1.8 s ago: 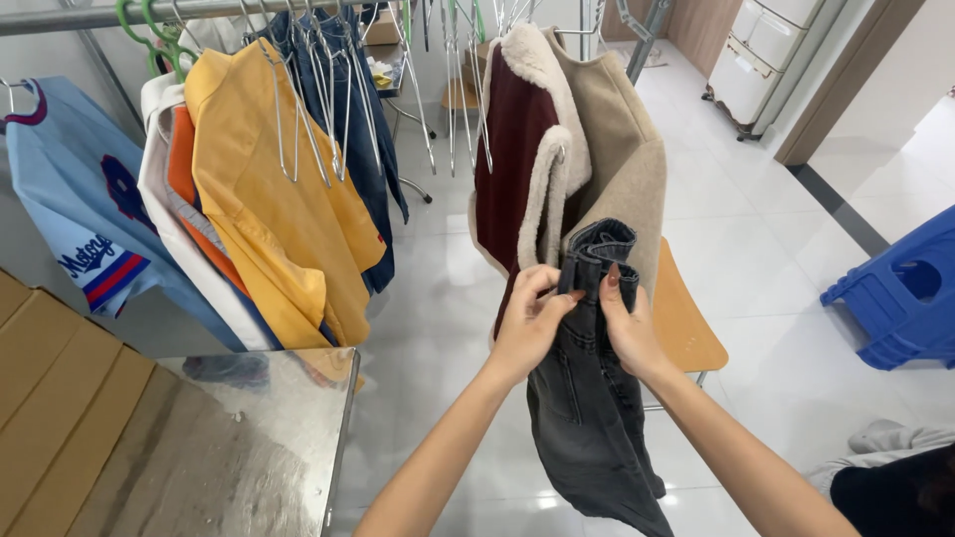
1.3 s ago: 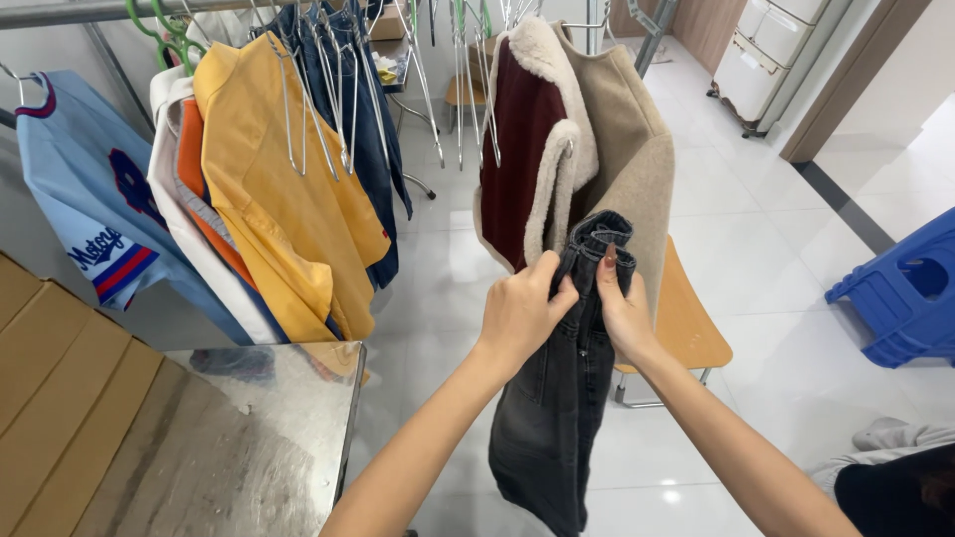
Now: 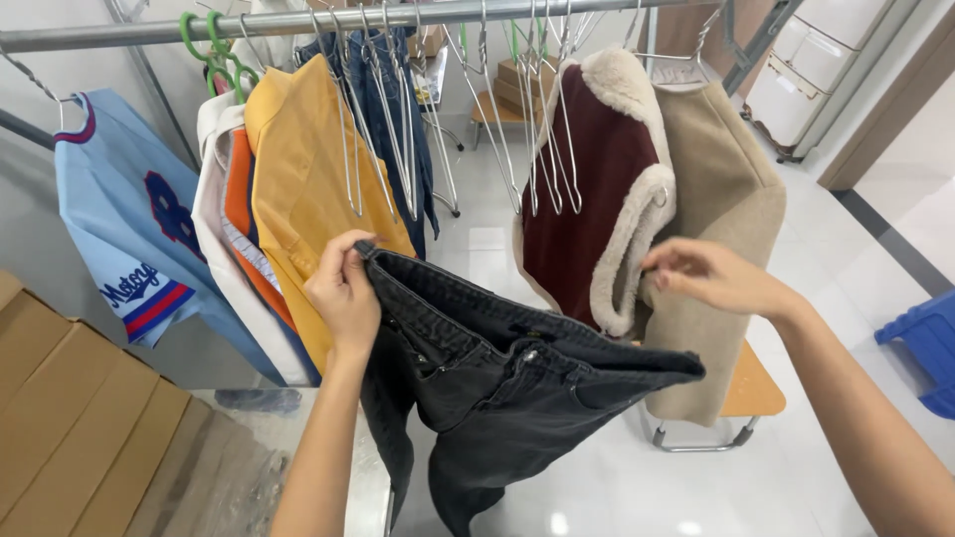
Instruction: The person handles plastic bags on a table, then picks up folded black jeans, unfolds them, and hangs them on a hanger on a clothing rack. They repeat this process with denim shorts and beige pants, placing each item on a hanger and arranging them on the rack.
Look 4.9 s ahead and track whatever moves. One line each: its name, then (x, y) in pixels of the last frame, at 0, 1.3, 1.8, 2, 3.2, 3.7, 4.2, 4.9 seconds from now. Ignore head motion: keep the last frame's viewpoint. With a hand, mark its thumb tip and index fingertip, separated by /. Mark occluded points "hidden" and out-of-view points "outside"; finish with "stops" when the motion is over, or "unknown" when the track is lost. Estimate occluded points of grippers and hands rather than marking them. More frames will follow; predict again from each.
black jeans: (500, 380) (514, 398) (560, 457) (576, 470) (625, 536) outside (668, 513) (606, 492)
silver wire hanger: (564, 134) (591, 175) (781, 346) (806, 375) (815, 419) (817, 391) (785, 342) (629, 246)
left hand: (349, 242)/(369, 239) (454, 250)/(470, 254) (488, 282)/(502, 234) (493, 292)/(519, 259) (559, 388)/(569, 377) (588, 339)/(595, 325) (524, 273)/(550, 280) (315, 261)/(353, 257)
right hand: (657, 279)/(639, 268) (651, 200)/(609, 201) outside/(911, 471) outside (857, 375)/(828, 396) (865, 327)/(828, 355) (778, 436)/(847, 418) (844, 412)/(807, 423)

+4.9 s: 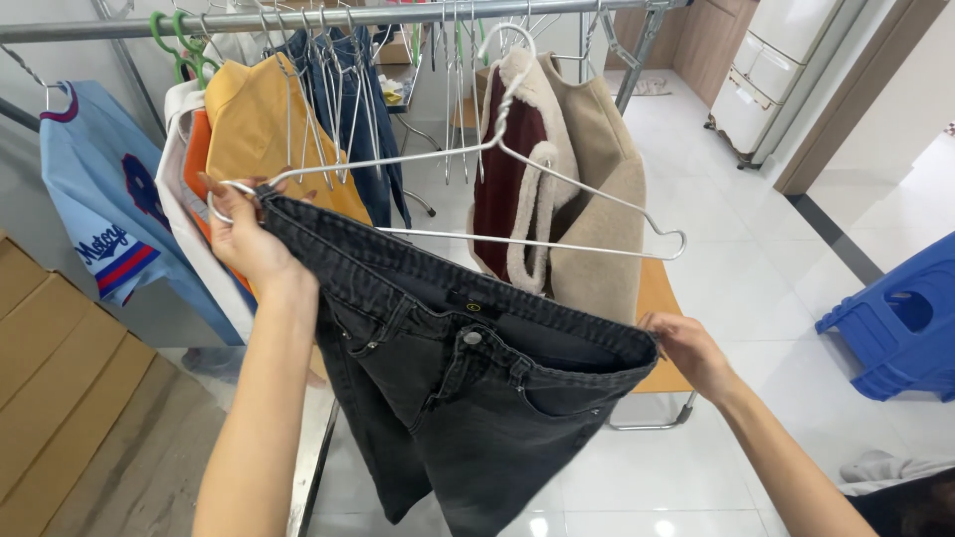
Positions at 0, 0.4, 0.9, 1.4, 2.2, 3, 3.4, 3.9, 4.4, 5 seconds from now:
black jeans: (455, 380) (465, 378) (464, 393) (478, 411) (508, 420) (463, 329) (441, 272) (464, 273) (463, 290) (463, 290)
silver wire hanger: (477, 186) (478, 200) (464, 253) (462, 256) (494, 282) (453, 171) (440, 97) (442, 107) (442, 118) (442, 118)
left hand: (212, 183)/(249, 186) (210, 207)/(246, 208) (235, 233)/(260, 233) (247, 235)/(270, 237) (352, 261)/(349, 251) (350, 188)/(363, 180) (358, 126)/(369, 115) (364, 132)/(374, 122) (295, 228)/(308, 211) outside
right hand: (665, 330)/(646, 344) (710, 297)/(742, 246) (664, 347)/(635, 344) (668, 328)/(618, 337) (554, 355)/(538, 331) (437, 196)/(439, 182) (424, 107)/(428, 93) (425, 133)/(423, 119) (429, 174)/(432, 128) (187, 459)/(153, 447)

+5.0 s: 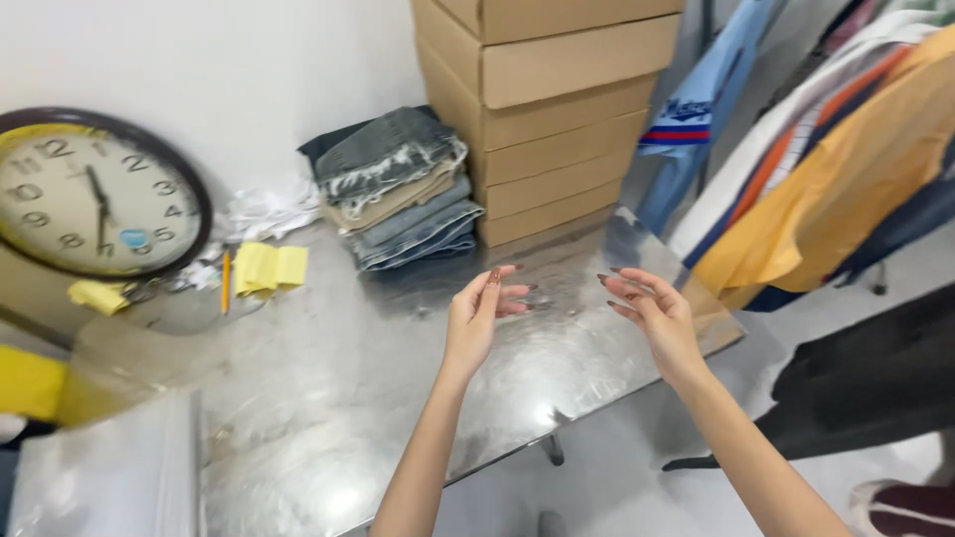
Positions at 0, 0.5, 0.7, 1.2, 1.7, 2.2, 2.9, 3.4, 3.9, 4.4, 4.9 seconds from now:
frayed denim shorts: (385, 152) (385, 152) (385, 152) (379, 157) (339, 151) (312, 235) (462, 332) (679, 416) (861, 483) (953, 447) outside
left hand: (497, 278)/(516, 267) (337, 260)/(348, 246) (331, 216)/(335, 198) (381, 192)/(374, 171) (315, 140)/(317, 161) (262, 245)/(261, 235) (385, 291)/(392, 300) (607, 311)/(613, 328) (778, 355)/(799, 339) (776, 430)/(778, 407) (756, 303)/(769, 315)
right hand: (632, 300)/(623, 270) (460, 215)/(451, 190) (422, 158)/(427, 132) (396, 135)/(427, 136) (366, 156)/(372, 143) (306, 284)/(298, 269) (575, 339)/(528, 269) (798, 398)/(776, 369) outside outside outside

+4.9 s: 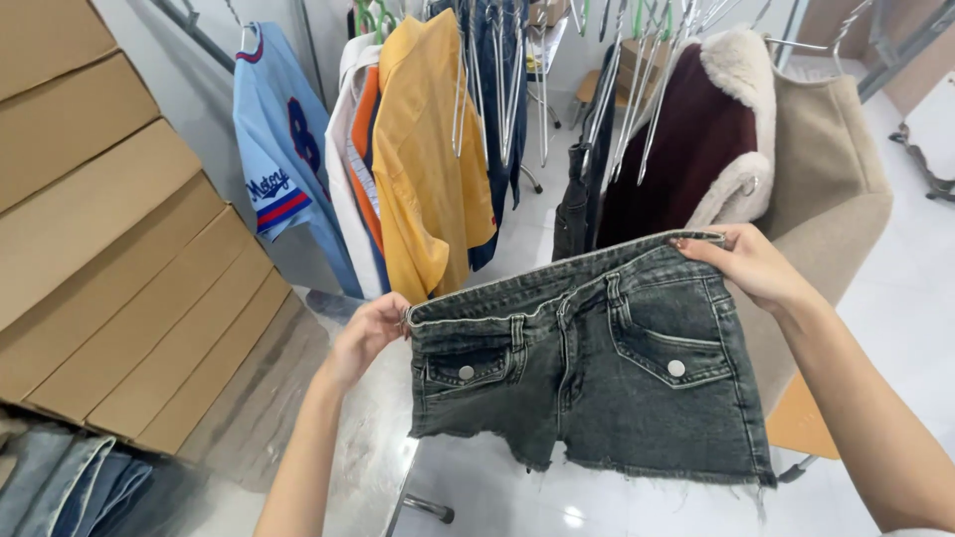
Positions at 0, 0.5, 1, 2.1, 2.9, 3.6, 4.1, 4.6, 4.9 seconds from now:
frayed denim shorts: (582, 365) (581, 327) (516, 285) (584, 260) (485, 328) (480, 321) (506, 342) (500, 312) (470, 286)
silver wire hanger: (657, 104) (657, 104) (657, 104) (816, 120) (669, 227) (622, 243) (633, 237) (580, 215) (551, 183)
left hand: (386, 326)/(406, 324) (439, 243)/(451, 240) (558, 200)/(572, 196) (589, 148)/(591, 147) (460, 194)/(483, 197) (450, 221)/(441, 199) (444, 229)/(464, 203) (421, 169)/(432, 180) (378, 157)/(391, 170)
right hand: (677, 243)/(667, 255) (738, 272)/(722, 274) (712, 183)/(700, 176) (858, 199)/(831, 165) (764, 269)/(718, 285) (660, 201)/(664, 247) (664, 191)/(665, 237) (641, 211)/(685, 190) (611, 300)/(605, 290)

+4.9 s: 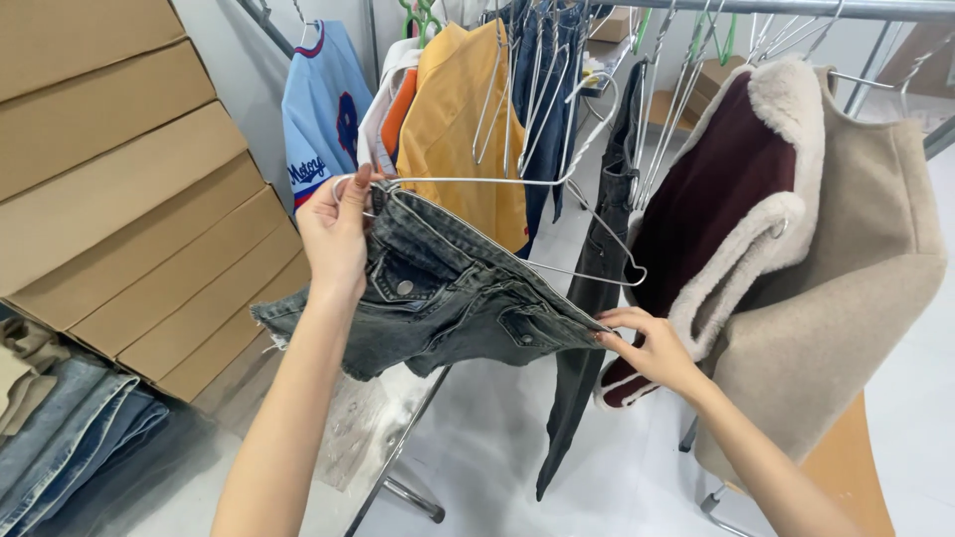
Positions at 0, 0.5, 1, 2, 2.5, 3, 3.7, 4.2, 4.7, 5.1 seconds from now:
frayed denim shorts: (448, 298) (489, 331) (495, 311) (730, 437) (713, 466) (654, 364) (689, 213) (662, 249) stops
silver wire hanger: (537, 209) (509, 198) (503, 194) (739, 292) (731, 305) (732, 221) (760, 113) (761, 105) (745, 167) hidden
bunch of empty wire hangers: (671, 119) (671, 119) (671, 119) (671, 119) (666, 134) (673, 118) (701, 111) (713, 113) (681, 155) hidden
left hand: (366, 166)/(380, 179) (295, 176)/(320, 186) (282, 188)/(308, 193) (562, 251)/(574, 269) (666, 235)/(674, 218) (678, 217)/(667, 203) (690, 203)/(688, 197) (680, 209)/(685, 192) (455, 298)/(458, 304) (189, 489)/(223, 498)
right hand: (599, 334)/(594, 322) (688, 308)/(704, 277) (715, 288)/(699, 267) (904, 419)/(844, 413) (781, 406)/(743, 371) (715, 290)/(694, 265) (742, 161)/(720, 138) (727, 162)/(752, 111) (541, 271)/(530, 247) (349, 403)/(331, 384)

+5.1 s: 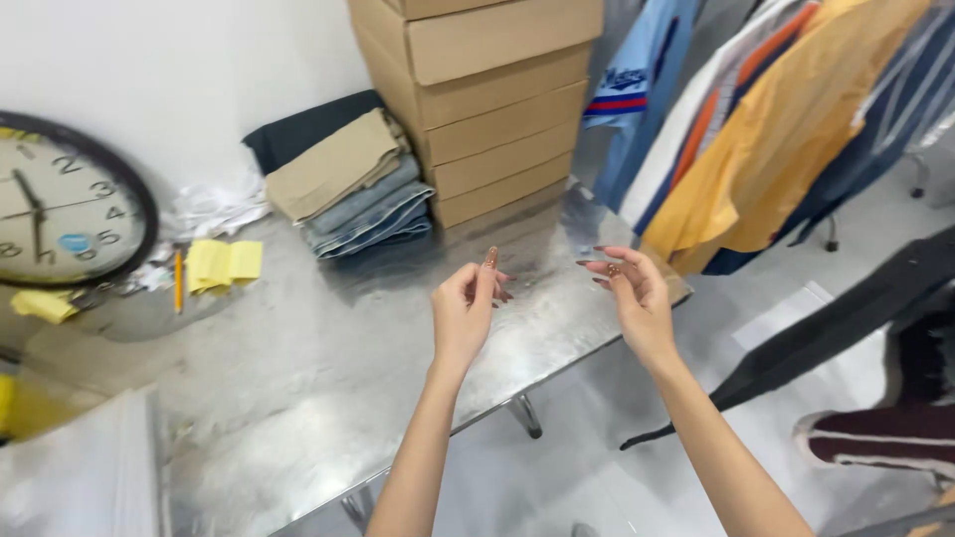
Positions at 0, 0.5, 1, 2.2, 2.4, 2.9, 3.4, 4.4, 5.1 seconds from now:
beige pants: (336, 164) (336, 164) (336, 164) (335, 133) (356, 140) (338, 277) (433, 270) (700, 289) (823, 350)
left hand: (491, 262)/(506, 284) (313, 297)/(328, 311) (275, 212)/(263, 214) (300, 207)/(272, 214) (313, 223)/(282, 231) (293, 271)/(337, 262) (352, 292)/(383, 278) (597, 252)/(597, 264) (752, 297)/(759, 240)
right hand: (613, 272)/(606, 249) (440, 261)/(438, 249) (393, 151)/(413, 164) (381, 109)/(387, 103) (403, 105)/(406, 99) (374, 321)/(379, 313) (428, 428)/(407, 396) (847, 242)/(844, 230) outside/(915, 244)

